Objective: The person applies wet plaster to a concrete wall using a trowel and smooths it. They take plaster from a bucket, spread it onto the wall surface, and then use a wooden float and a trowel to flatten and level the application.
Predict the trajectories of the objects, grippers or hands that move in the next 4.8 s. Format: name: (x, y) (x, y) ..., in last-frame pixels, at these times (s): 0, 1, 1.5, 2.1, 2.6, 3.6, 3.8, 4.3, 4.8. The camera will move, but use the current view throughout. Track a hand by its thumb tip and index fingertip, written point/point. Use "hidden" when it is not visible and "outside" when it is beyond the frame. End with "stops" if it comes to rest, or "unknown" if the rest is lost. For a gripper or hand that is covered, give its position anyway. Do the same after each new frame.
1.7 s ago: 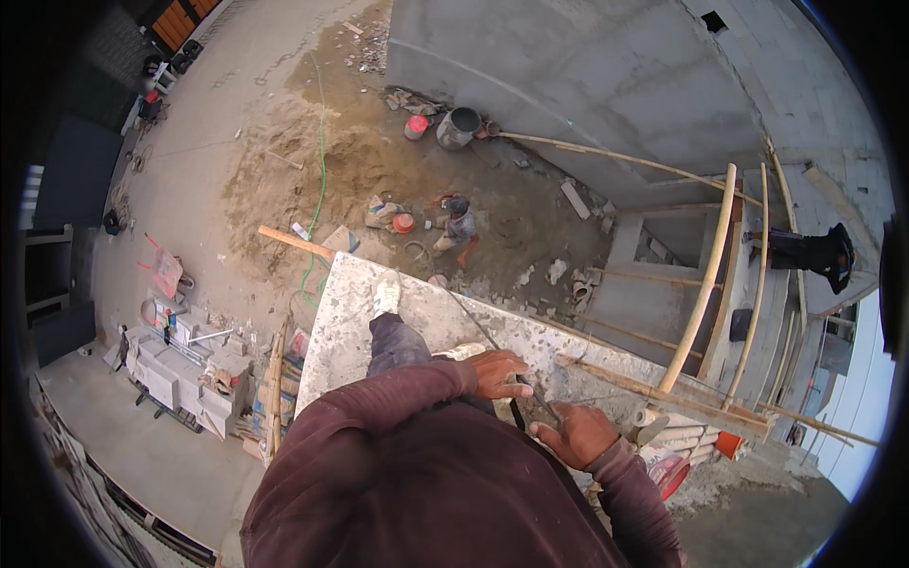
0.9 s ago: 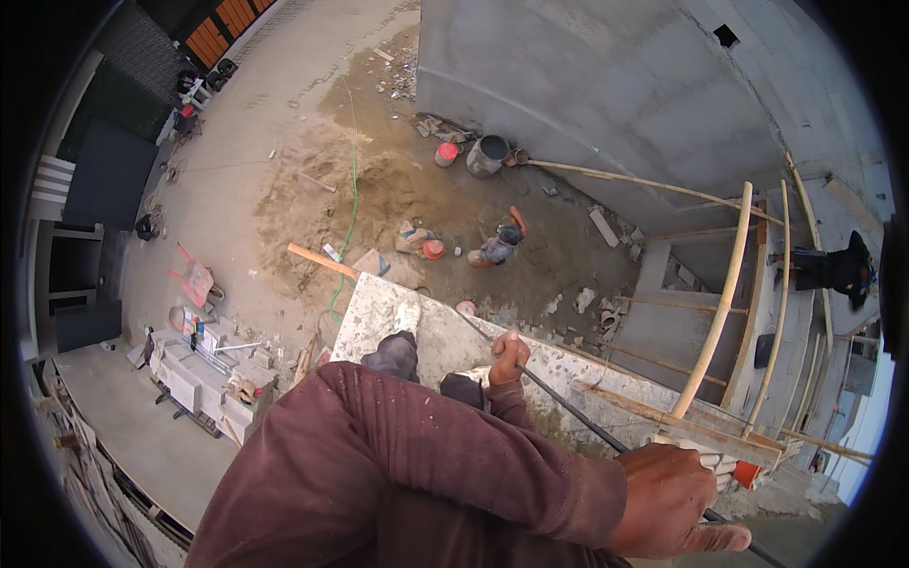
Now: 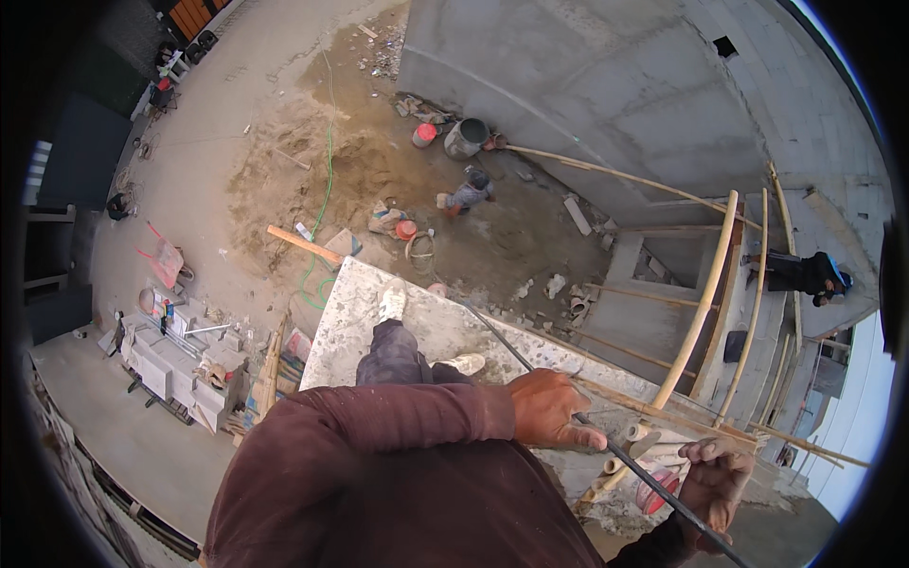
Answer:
long hooked metal rod: (602, 439) (587, 400) (594, 376) (633, 379) (658, 450) (716, 547) (713, 542) (734, 503) hidden
plaster bucket with yellow handle: (422, 251) (425, 281) (423, 277) (435, 244) (488, 274) hidden hidden (484, 414) hidden
left hand: (599, 448)/(560, 419) (346, 358)/(346, 358) (324, 383)/(325, 390) (537, 345)/(534, 313) (738, 566)/(709, 536) (679, 556)/(658, 542) (665, 547)/(640, 535) (672, 487)/(639, 466) (747, 446)/(743, 405)
right hand: (708, 521)/(713, 437) (572, 351)/(548, 378) (583, 327)/(557, 355) (803, 408)/(737, 453) unknown

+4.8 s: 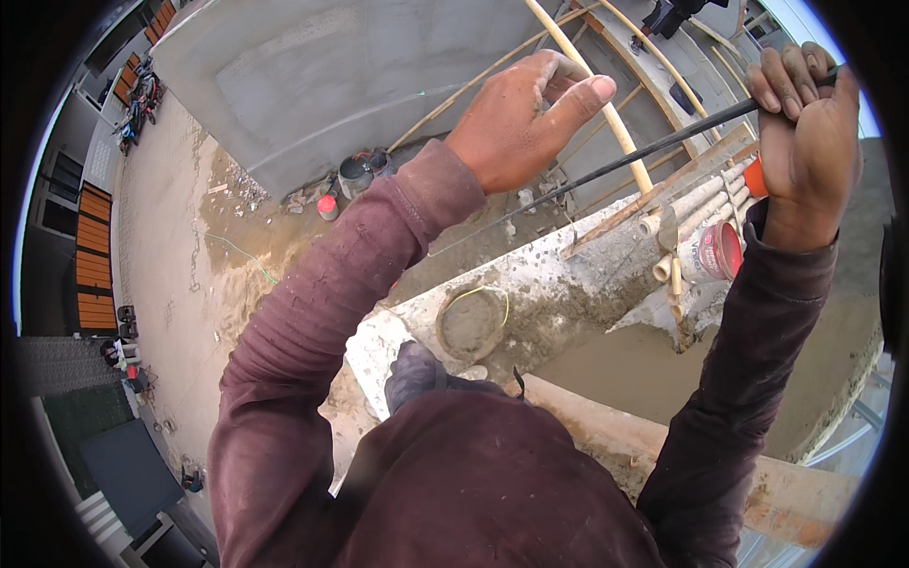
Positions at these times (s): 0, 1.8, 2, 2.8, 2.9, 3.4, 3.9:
long hooked metal rod: hidden (528, 265) (571, 285) (518, 231) (507, 230) (483, 269) (473, 271)
left hand: (623, 104)/(598, 91) (513, 277)/(512, 277) (512, 286)/(512, 283) (484, 274)/(479, 258) (476, 281)/(465, 264) (434, 364)/(427, 359) (432, 344)/(431, 352)

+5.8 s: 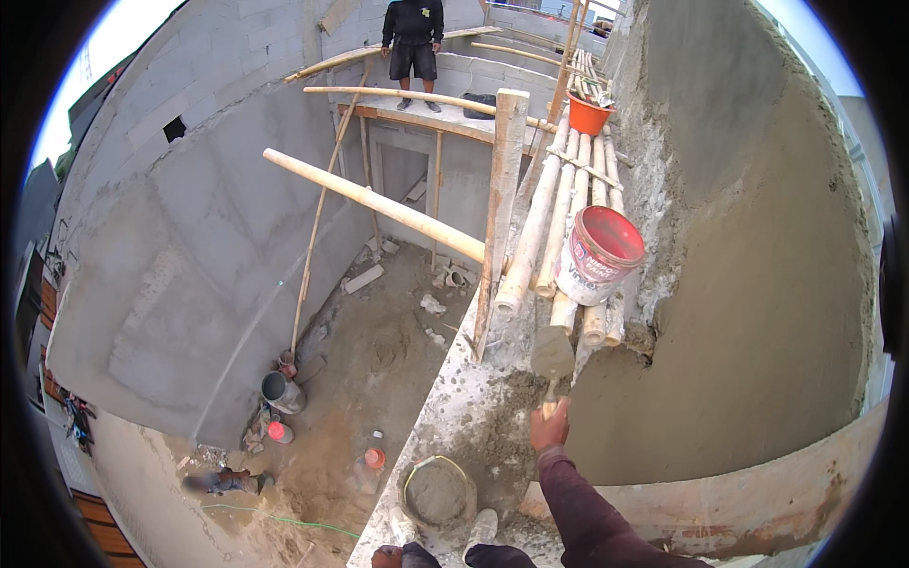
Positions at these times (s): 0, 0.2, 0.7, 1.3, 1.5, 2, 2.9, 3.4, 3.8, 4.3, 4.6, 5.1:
plaster bucket with yellow handle: (438, 493) (438, 493) (444, 499) (420, 489) (385, 496) (362, 511) outside outside outside outside outside outside
trowel with wooden handle: (552, 359) (507, 507) outside outside outside outside outside outside hidden hidden hidden (660, 546)
left hand: (404, 547)/(406, 548) (430, 513)/(418, 508) (444, 488)/(432, 480) (423, 502)/(408, 496) (371, 500)/(378, 489) (407, 495)/(406, 484) (586, 549)/(574, 545) (540, 564)/(526, 567) outside outside outside outside
right hand: (543, 412)/(559, 405) (504, 541)/(515, 539) outside outside outside outside outside outside outside outside/(699, 564) (710, 565)/(717, 558) (680, 562)/(684, 551)

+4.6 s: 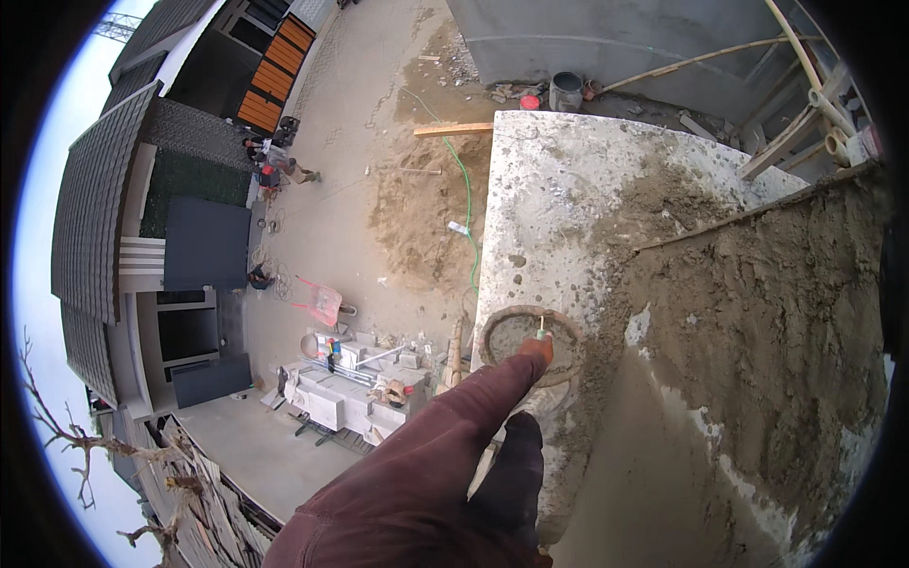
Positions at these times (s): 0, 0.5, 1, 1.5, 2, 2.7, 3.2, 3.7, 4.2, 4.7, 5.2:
plaster bucket with yellow handle: (530, 345) (548, 309) stops
trowel with wooden handle: hidden (587, 451) (593, 311) (538, 339) (565, 301) (548, 329) (550, 327) (535, 338) (575, 317) (575, 321) (548, 319)
left hand: (550, 333)/(535, 347) (508, 298)/(505, 316) (483, 463)/(461, 450) (484, 450)/(464, 446) (486, 449)/(466, 441) (484, 448)/(464, 441) (479, 449)/(461, 442) (479, 451)/(460, 442) (489, 447)/(471, 440) (482, 451)/(463, 444) (481, 453)/(463, 445)
right hand: (530, 538)/(536, 547) (571, 483)/(583, 486) (595, 336)/(606, 330) (540, 343)/(537, 352) (568, 322)/(577, 321) (553, 345)/(562, 340) (562, 345)/(571, 344) (539, 335)/(528, 342) (581, 336)/(575, 342) (581, 341)/(592, 337) (568, 341)/(552, 346)

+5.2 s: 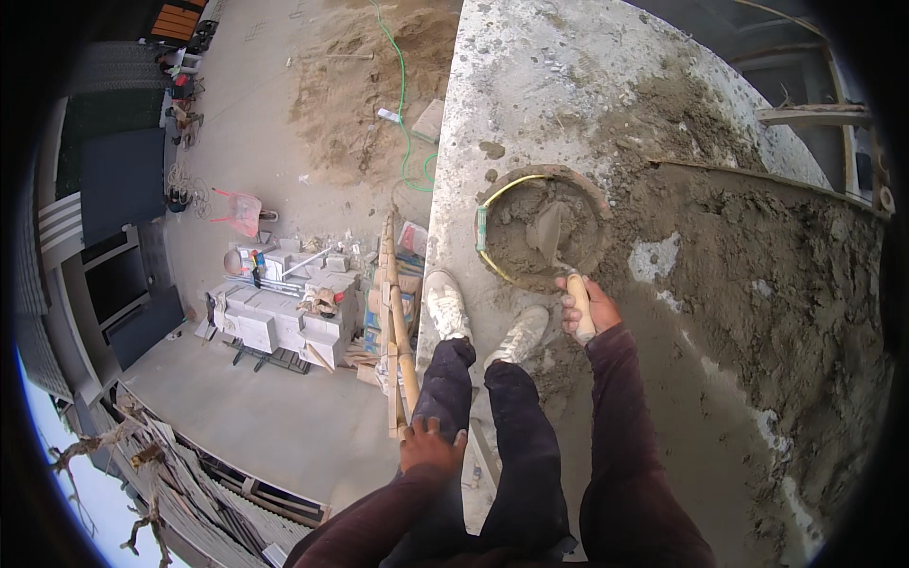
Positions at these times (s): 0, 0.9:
trowel with wooden handle: (555, 239) (531, 236)
right hand: (585, 276)/(560, 279) (553, 265)/(564, 261)

